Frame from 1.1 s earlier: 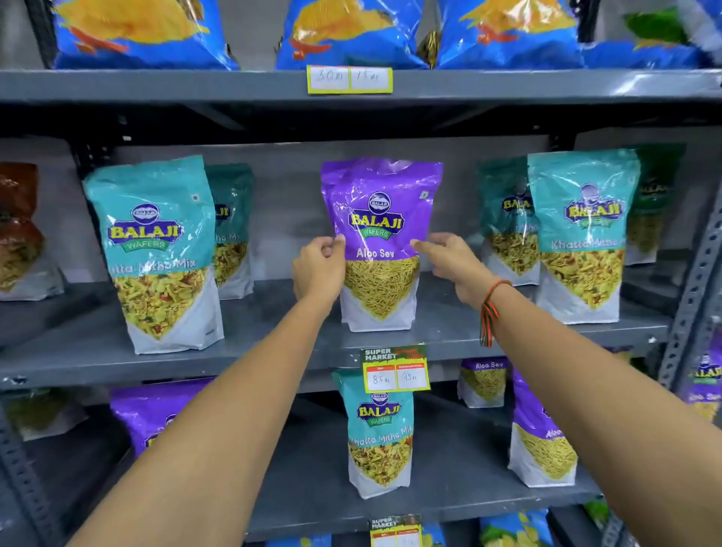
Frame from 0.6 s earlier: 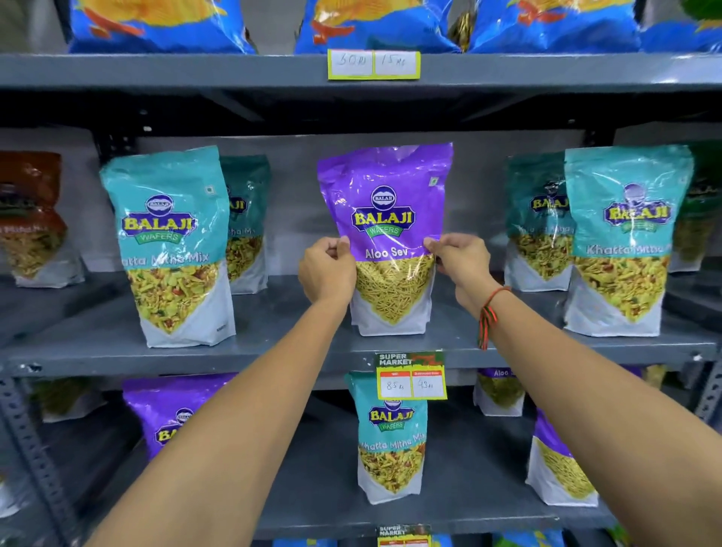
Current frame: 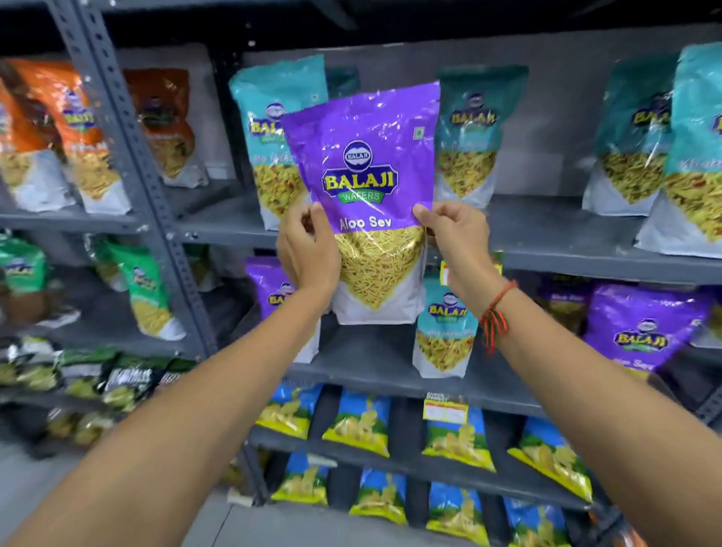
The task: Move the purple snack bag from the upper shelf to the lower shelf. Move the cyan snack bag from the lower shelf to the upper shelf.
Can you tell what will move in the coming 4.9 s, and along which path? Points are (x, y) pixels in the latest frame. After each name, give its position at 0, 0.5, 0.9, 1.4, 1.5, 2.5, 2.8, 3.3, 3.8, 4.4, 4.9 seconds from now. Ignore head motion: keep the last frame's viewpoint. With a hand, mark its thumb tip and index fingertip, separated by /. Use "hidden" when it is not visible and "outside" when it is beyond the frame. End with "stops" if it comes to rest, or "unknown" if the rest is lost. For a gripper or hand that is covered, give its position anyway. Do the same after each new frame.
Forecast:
purple Balaji Aloo Sev snack bag: (369, 210) (359, 318) stops
cyan Balaji Khatta Mitha snack bag: (447, 326) (447, 326) (447, 326) (447, 326) (447, 326) (456, 349) (452, 384) (448, 192) (453, 160) (452, 160) (477, 159)
left hand: (312, 208)/(318, 218) (322, 316)/(322, 325) (331, 314)/(334, 322) (342, 312)/(330, 314) (357, 306)/(346, 308) (425, 331)/(424, 347) (416, 359)/(411, 382) (400, 157)/(406, 170) (419, 126)/(420, 129) (435, 220)/(420, 202) (458, 220)/(442, 197)
right hand: (414, 209)/(416, 219) (388, 314)/(390, 322) (386, 316)/(386, 320) (391, 326)/(393, 329) (405, 329)/(403, 334) (483, 339)/(491, 362) (487, 370)/(505, 402) (496, 169)/(512, 207) (493, 137)/(496, 160) (451, 236)/(465, 190) (478, 233)/(487, 195)

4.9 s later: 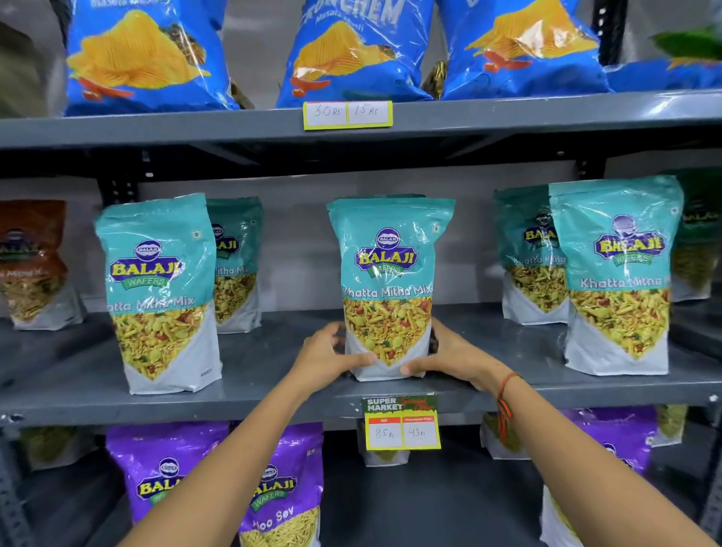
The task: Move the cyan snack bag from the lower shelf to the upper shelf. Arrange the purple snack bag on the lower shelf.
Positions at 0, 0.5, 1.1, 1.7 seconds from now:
purple Balaji Aloo Sev snack bag: (281, 504) (281, 504) (281, 504) (296, 504)
left hand: (376, 361)/(356, 331) (355, 355)/(323, 323) outside/(222, 541) outside
right hand: (400, 375)/(405, 323) (399, 340)/(450, 292) (307, 536)/(317, 508) outside/(326, 527)

